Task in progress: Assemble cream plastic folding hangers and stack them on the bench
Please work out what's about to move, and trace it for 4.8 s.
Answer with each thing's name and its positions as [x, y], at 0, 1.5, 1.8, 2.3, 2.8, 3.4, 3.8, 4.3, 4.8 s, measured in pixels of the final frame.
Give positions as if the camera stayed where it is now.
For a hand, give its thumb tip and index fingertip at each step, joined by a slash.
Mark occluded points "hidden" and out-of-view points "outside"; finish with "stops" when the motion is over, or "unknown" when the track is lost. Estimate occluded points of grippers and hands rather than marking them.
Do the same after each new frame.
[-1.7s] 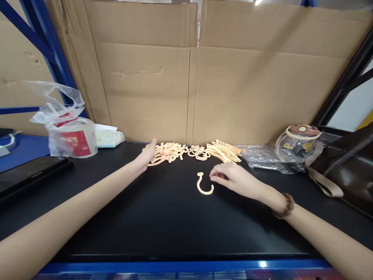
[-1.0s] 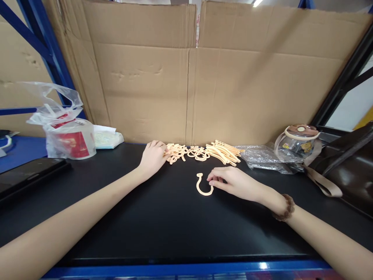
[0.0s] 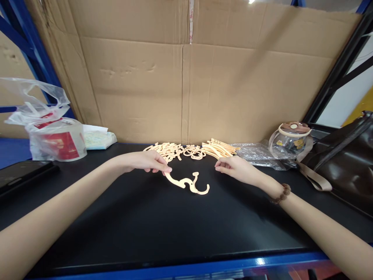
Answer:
cream notched hanger end piece: [180, 182] [175, 187] [169, 191] [174, 190] stops
cream notched hanger end piece: [180, 184] [173, 197] [166, 202] [172, 194] [173, 196] stops
cream curved hanger arm: hidden hidden hidden [213, 156] [211, 159] [198, 176] stops
cream curved hanger arm: hidden hidden hidden hidden hidden hidden [224, 147] [223, 147] [196, 172]
left hand: [172, 171]/[164, 177] [179, 196]/[183, 188] [165, 205]/[179, 185] [171, 194]/[178, 191] [172, 195]/[180, 190] [181, 208]/[182, 195] [181, 210]/[182, 198] [184, 211]/[185, 194] [182, 172]/[181, 168]
right hand: [217, 168]/[217, 171] [225, 155]/[230, 157] [223, 157]/[227, 161] [224, 156]/[225, 161] [218, 164]/[219, 168] [212, 178]/[212, 181] [233, 156]/[236, 160] [236, 150]/[238, 157] [208, 174]/[210, 179]

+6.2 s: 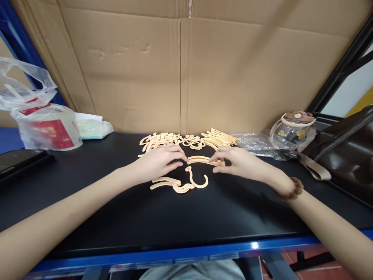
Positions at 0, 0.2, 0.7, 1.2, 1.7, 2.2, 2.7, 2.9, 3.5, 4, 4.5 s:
cream plastic hanger hook: [196, 183] [196, 182] [213, 147] [228, 138] [219, 144] [219, 142] [216, 142] [213, 146] [210, 151] stops
cream curved hanger arm: [206, 162] [204, 161] [204, 161] [207, 161] [198, 171] [178, 158] [171, 151] [173, 152] [179, 160] [180, 162] [180, 164]
left hand: [183, 163]/[187, 164] [184, 169]/[190, 170] [192, 157]/[190, 160] [195, 163]/[195, 157] [187, 152]/[186, 158] [178, 134]/[182, 133] [187, 140]/[188, 146] [195, 146]/[179, 161] [209, 176]/[195, 165] [210, 172]/[198, 163] [208, 169]/[203, 159]
right hand: [213, 171]/[210, 165] [207, 185]/[203, 185] [207, 154]/[207, 155] [220, 138]/[220, 148] [214, 148]/[215, 159] [214, 147]/[215, 156] [210, 149]/[212, 156] [210, 150]/[209, 156] [206, 156]/[210, 155] [206, 156]/[206, 157] [205, 159]/[206, 163]

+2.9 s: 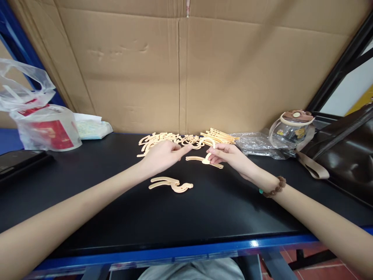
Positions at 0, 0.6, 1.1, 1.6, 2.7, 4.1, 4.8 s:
cream plastic hanger hook: [212, 145] [208, 151] [207, 152] [206, 151] [206, 152] [203, 154] [201, 155]
cream curved hanger arm: [172, 152] [178, 160] [179, 161] [179, 164] stops
left hand: [193, 146]/[178, 160] [207, 176]/[194, 165] [209, 171]/[197, 163] [207, 169]/[202, 158] [203, 173]/[199, 164] [206, 173]/[198, 162] [203, 175]/[198, 168]
right hand: [209, 150]/[208, 155] [204, 156]/[208, 155] [204, 156]/[205, 157] [203, 159]/[204, 163] [203, 161]/[211, 165] [202, 161]/[206, 164] [200, 167]/[204, 165]

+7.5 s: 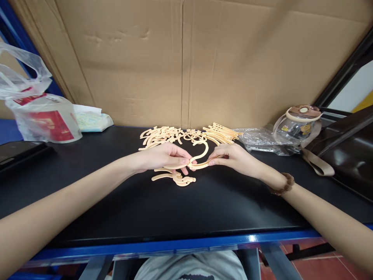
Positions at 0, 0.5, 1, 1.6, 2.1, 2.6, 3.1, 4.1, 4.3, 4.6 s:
cream plastic hanger hook: [203, 148] [203, 142] [192, 123] [211, 124] [230, 136] [230, 139] [228, 136] [224, 142] [218, 145] hidden
cream notched hanger end piece: [176, 174] [176, 174] [176, 174] [176, 174] [176, 174] [177, 174] [175, 155] [179, 161] [180, 160] [179, 157]
cream curved hanger arm: [175, 166] [177, 163] [180, 153] [195, 145] [203, 156] stops
cream curved hanger arm: [207, 163] [208, 162] [204, 152] [224, 146] [257, 168] [259, 169] [258, 170] [255, 170] [254, 168] [244, 160]
left hand: [193, 163]/[195, 167] [194, 158]/[194, 161] [192, 149]/[194, 146] [186, 149]/[185, 153] [196, 158]/[192, 153] [184, 185]/[182, 177] [189, 160]/[177, 164] [191, 161]/[180, 167] [191, 160]/[181, 167] [189, 159]/[179, 162]
right hand: [209, 163]/[207, 164] [210, 160]/[210, 163] [207, 153]/[209, 160] [217, 145]/[218, 138] [206, 159]/[200, 154] [205, 161]/[200, 156] [204, 160]/[199, 159] [204, 162]/[203, 167] [205, 162]/[204, 169] [204, 161]/[201, 166]

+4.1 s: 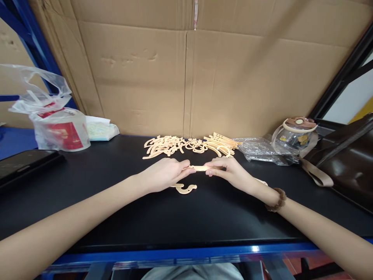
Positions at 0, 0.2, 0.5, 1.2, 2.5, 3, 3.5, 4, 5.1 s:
cream plastic hanger hook: [224, 152] [218, 155] hidden hidden hidden [203, 166] [192, 168] [194, 168] [157, 170]
cream notched hanger end piece: [182, 170] [183, 169] [182, 166] [179, 166] [177, 168] [175, 167] hidden hidden [152, 169]
cream notched hanger end piece: [177, 188] [177, 188] [177, 188] [177, 188] [177, 188] [218, 196] [215, 196] [216, 196] [223, 180]
cream curved hanger arm: [206, 168] [206, 168] [206, 168] [202, 169] [190, 174] [183, 173] [185, 179] [187, 178] [153, 179]
cream curved hanger arm: [254, 180] [253, 178] [243, 170] [246, 173] [222, 168] [208, 168] [195, 168] [196, 165] [191, 194]
left hand: [194, 170]/[182, 176] [194, 169]/[184, 176] [192, 168]/[182, 171] [184, 168]/[181, 169] [177, 170]/[182, 173] [169, 163]/[176, 170] [184, 168]/[193, 167] [189, 172]/[186, 174] [204, 186]/[197, 180]
right hand: [205, 171]/[204, 175] [206, 171]/[206, 178] [205, 170]/[203, 175] [203, 173]/[204, 176] [198, 191]/[190, 180] [209, 179]/[211, 189] [207, 180]/[205, 188] [204, 182]/[199, 182] [223, 184]/[221, 179]

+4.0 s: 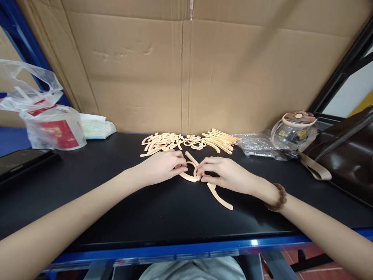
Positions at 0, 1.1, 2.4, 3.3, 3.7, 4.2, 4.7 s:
cream plastic hanger hook: [192, 165] [154, 168] [165, 157] [167, 159] [172, 162] [171, 162] hidden
cream notched hanger end piece: hidden [149, 167] [137, 159] [155, 151] [160, 153] [163, 152] hidden
cream notched hanger end piece: [214, 192] [221, 176] [216, 168] [214, 176] [215, 183] [218, 178] [231, 165]
cream curved hanger arm: [185, 175] [150, 177] [142, 169] [151, 164] [154, 164] [157, 165] [151, 179]
cream curved hanger arm: [194, 162] [189, 190] [182, 175] [184, 176] [186, 180] [190, 182] [212, 179]
left hand: [187, 168]/[184, 171] [202, 183]/[195, 177] [203, 176]/[193, 177] [204, 178]/[196, 178] [206, 182]/[199, 180] [206, 184]/[199, 182] [200, 185]/[202, 186]
right hand: [202, 178]/[197, 178] [221, 181]/[219, 176] [208, 168]/[223, 174] [205, 176]/[213, 187] [209, 186]/[210, 186] [205, 186]/[214, 182] [227, 169]/[220, 170]

